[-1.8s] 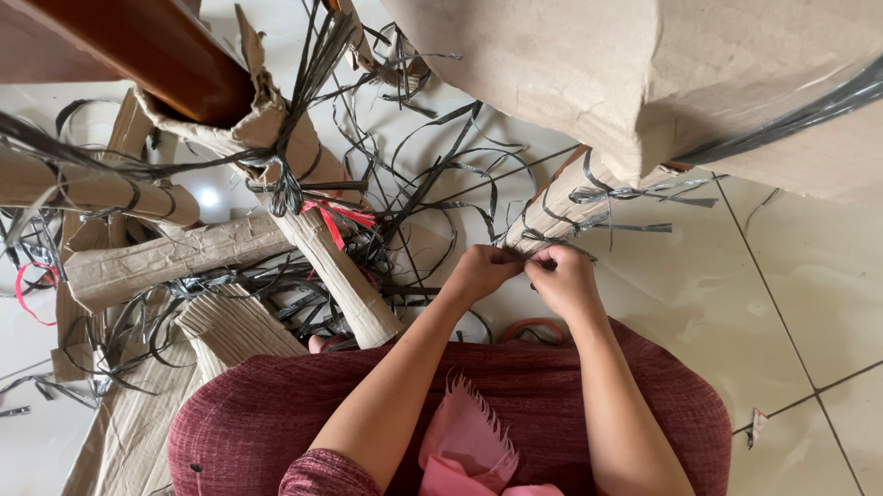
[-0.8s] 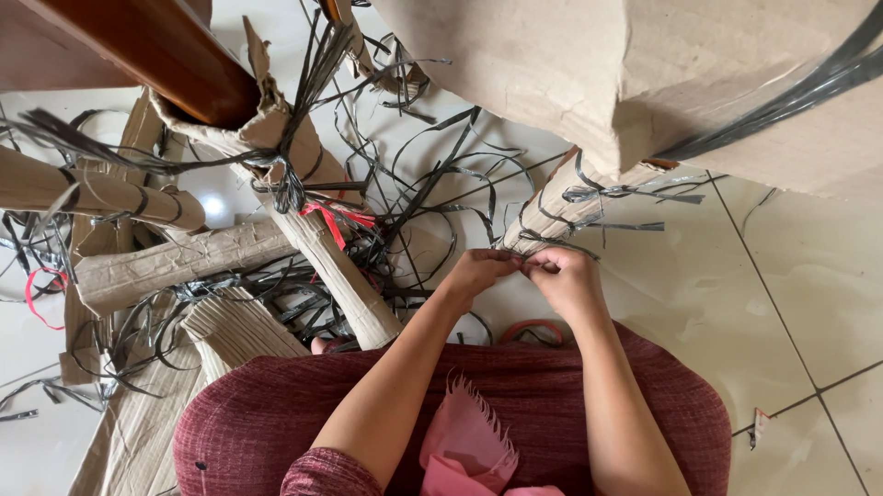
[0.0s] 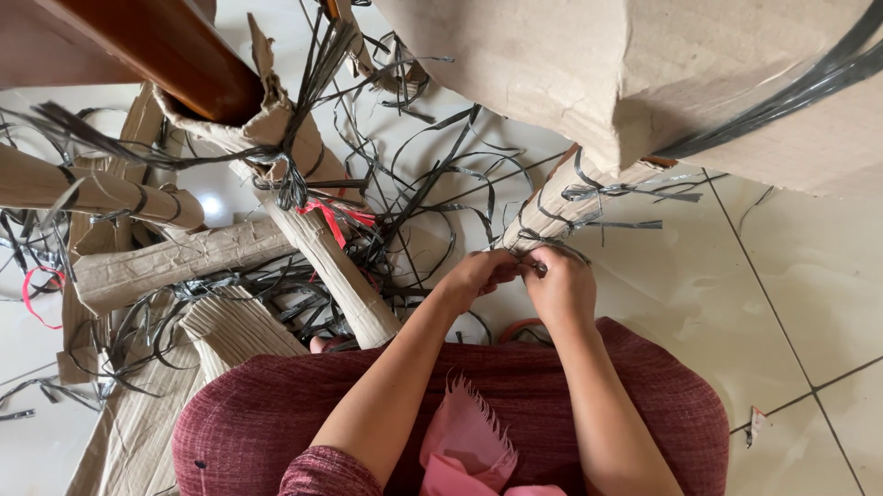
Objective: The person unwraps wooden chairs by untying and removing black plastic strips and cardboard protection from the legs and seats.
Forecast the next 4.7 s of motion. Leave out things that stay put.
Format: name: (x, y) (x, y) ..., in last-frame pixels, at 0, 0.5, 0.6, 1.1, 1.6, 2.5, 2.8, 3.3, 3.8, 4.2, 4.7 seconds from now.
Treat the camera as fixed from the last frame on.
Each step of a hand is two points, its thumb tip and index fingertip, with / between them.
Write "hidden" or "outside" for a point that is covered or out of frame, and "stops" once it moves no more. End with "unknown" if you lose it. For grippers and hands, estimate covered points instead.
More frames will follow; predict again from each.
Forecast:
left hand: (516, 254)/(518, 264) (517, 255)/(517, 264) (516, 256)/(516, 263) (517, 263)/(515, 262) (511, 258)/(513, 253) (524, 271)/(516, 267) (518, 271)/(517, 267) (504, 263)/(508, 265) (483, 326)/(482, 323) (489, 369)/(480, 365) (506, 387)/(524, 371)
right hand: (524, 268)/(527, 262) (528, 262)/(524, 256) (527, 266)/(522, 257) (524, 264)/(527, 255) (531, 264)/(532, 260) (529, 267)/(524, 260) (530, 267)/(525, 262) (556, 256)/(556, 250) (530, 324)/(559, 307) (509, 370)/(513, 352) (652, 302)/(645, 287)

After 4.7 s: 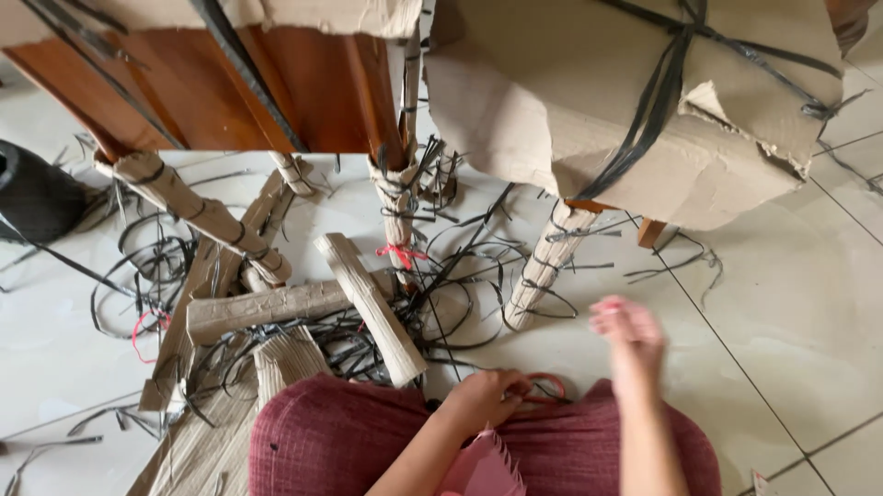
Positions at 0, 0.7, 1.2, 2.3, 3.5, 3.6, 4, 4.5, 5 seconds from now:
cardboard-wrapped wooden chair: (642, 103) (635, 96) (670, 126) (677, 135) (636, 136) (633, 133) (641, 144) (640, 145) (625, 142)
left hand: (515, 400)/(528, 390) (564, 217)/(507, 153) (555, 226)/(512, 202) (485, 170)/(474, 141) (487, 226)/(449, 174) (488, 234)/(453, 185) (532, 245)/(492, 190) (512, 218)/(494, 153) (477, 197)/(469, 168)
right hand: (610, 308)/(606, 303) (767, 159)/(736, 136) (801, 209)/(772, 197) (631, 256)/(656, 251) (516, 200)/(573, 216) (511, 199)/(567, 213) (631, 317)/(671, 320) (562, 317)/(580, 329) (531, 318)/(547, 295)

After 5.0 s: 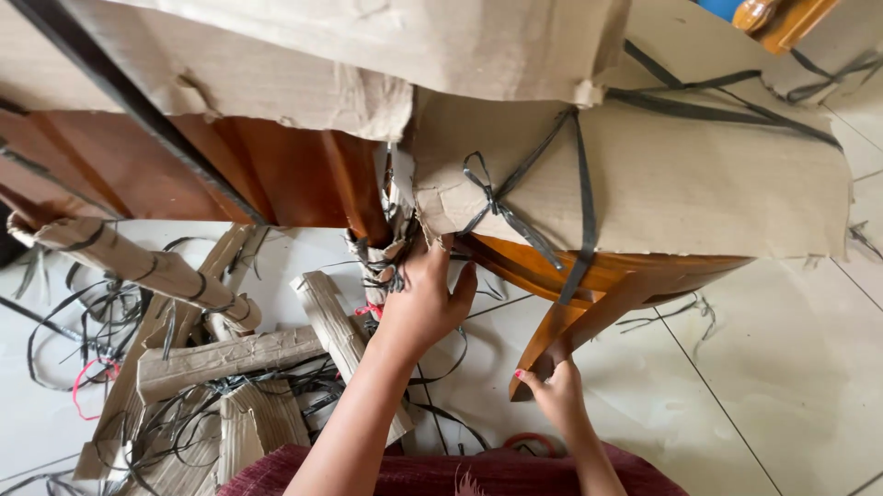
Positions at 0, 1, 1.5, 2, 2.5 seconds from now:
cardboard-wrapped wooden chair: (621, 193) (588, 165) (614, 193) (666, 206) (613, 212)
left hand: (467, 263)/(459, 233) (560, 342)/(495, 266) (569, 363)/(479, 272) (537, 325)/(484, 226) outside/(493, 495)
right hand: (519, 373)/(536, 347) (733, 242)/(713, 215) (726, 321)/(721, 279) (727, 352)/(693, 341) (528, 436)/(527, 434)

